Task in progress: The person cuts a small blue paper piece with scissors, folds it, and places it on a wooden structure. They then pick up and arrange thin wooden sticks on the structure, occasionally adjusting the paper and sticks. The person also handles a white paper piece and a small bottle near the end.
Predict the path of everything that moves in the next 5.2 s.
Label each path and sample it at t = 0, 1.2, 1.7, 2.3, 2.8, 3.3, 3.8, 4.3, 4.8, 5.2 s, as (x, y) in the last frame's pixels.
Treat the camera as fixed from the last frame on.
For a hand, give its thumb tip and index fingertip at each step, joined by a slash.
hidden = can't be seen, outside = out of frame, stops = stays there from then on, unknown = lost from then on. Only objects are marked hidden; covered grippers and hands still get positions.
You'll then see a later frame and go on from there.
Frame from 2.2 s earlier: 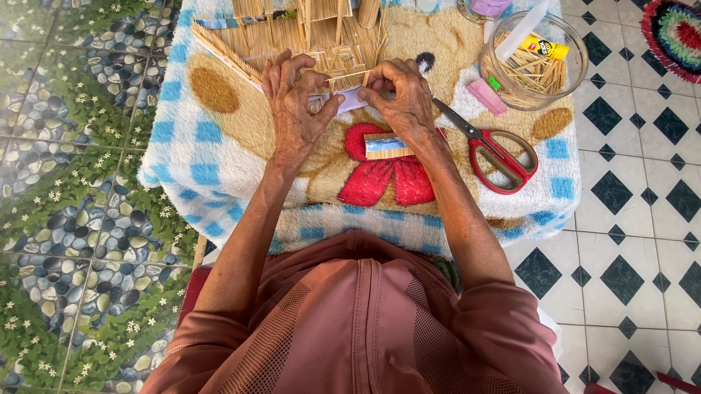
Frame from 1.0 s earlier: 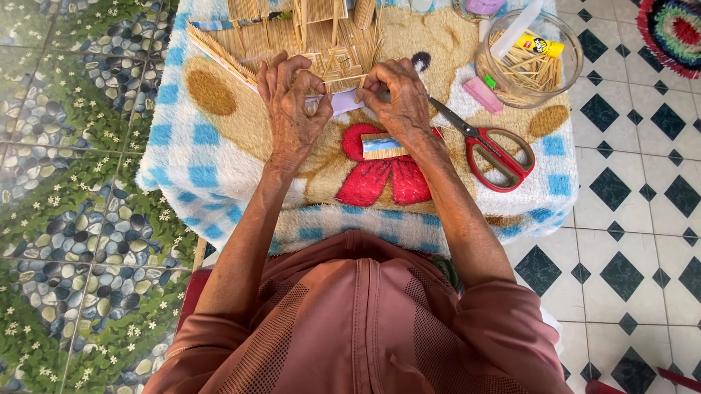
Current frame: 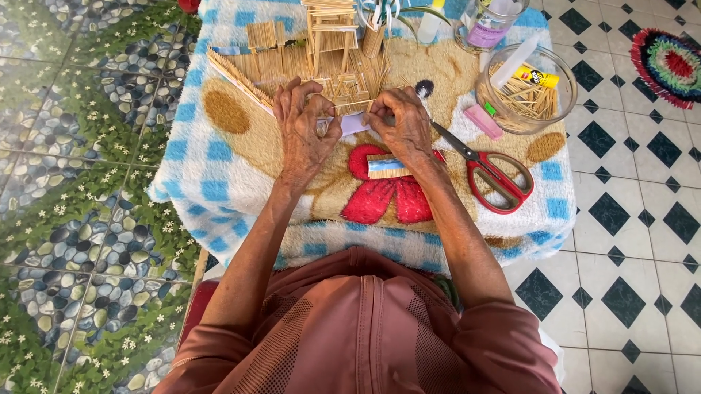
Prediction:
left hand: (338, 119)/(329, 117) (337, 119)/(328, 117) (336, 119)/(328, 118) (337, 119)/(328, 119) (338, 118)/(328, 120) (336, 120)/(330, 115) (339, 120)/(328, 119) (342, 123)/(331, 113) (361, 132)/(319, 80) (342, 127)/(310, 80)
right hand: (362, 115)/(373, 115) (362, 115)/(372, 114) (363, 115)/(372, 114) (362, 115)/(373, 114) (364, 117)/(374, 115) (369, 122)/(373, 119) (364, 117)/(374, 115) (365, 118)/(374, 111) (395, 135)/(398, 108) (404, 175)/(405, 156)

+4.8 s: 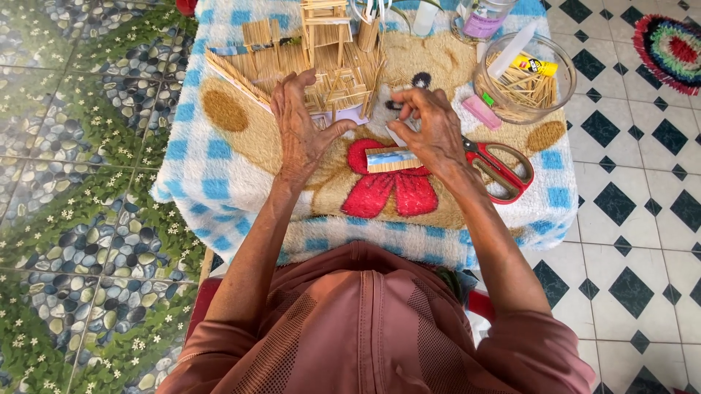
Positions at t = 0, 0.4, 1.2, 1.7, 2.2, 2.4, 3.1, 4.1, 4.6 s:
small blue paper and stick roof panel: (393, 160) (396, 160) (393, 159) (401, 150) (360, 94) (357, 96) stops
left hand: (357, 125)/(314, 74) (337, 119)/(305, 75) (160, 84)/(170, 73) (179, 85)/(182, 79) (181, 82)/(187, 80) (182, 82)/(189, 81) (185, 83)/(192, 82) stops
right hand: (391, 127)/(394, 100) (402, 167)/(403, 148) (391, 171)/(390, 152) (399, 166)/(393, 144) (362, 108)/(355, 81) (357, 112)/(352, 84) stops

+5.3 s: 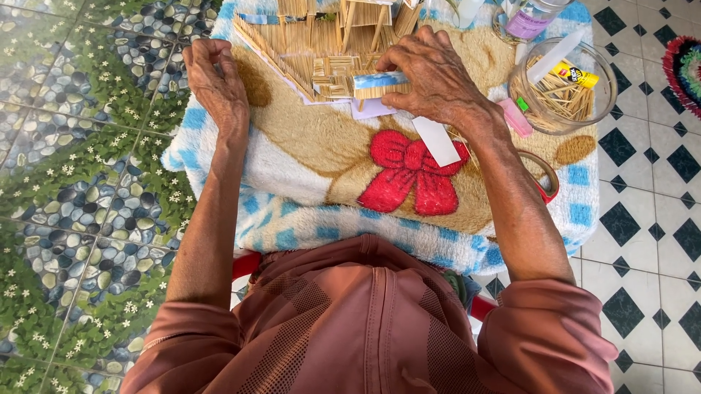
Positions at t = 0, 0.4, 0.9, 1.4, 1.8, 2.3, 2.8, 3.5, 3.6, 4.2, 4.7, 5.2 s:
left hand: (220, 50)/(226, 46) (221, 49)/(224, 43) (222, 49)/(224, 43) (223, 50)/(225, 43) (228, 49)/(229, 51) (238, 53)/(240, 71) (227, 45)/(239, 65) (229, 46)/(239, 62) (229, 45)/(238, 65) (232, 51)/(232, 66) stops
right hand: (387, 101)/(384, 73) (385, 102)/(382, 75) (381, 104)/(379, 73) (388, 112)/(385, 61) (433, 150)/(437, 149) (444, 167)/(444, 167) (446, 169)/(446, 169) (442, 172)/(443, 172) stops

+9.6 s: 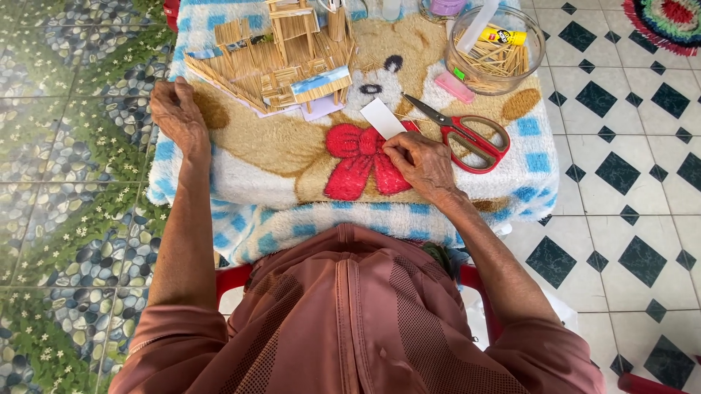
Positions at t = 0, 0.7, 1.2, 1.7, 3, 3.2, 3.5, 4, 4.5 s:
right hand: (386, 148)/(386, 148) (390, 146)/(393, 148) (388, 147)/(389, 149) (385, 148)/(387, 149) (384, 149)/(385, 147) (384, 148)/(386, 148) (399, 136)/(397, 140) (391, 129)/(400, 109) (383, 142)/(395, 134)

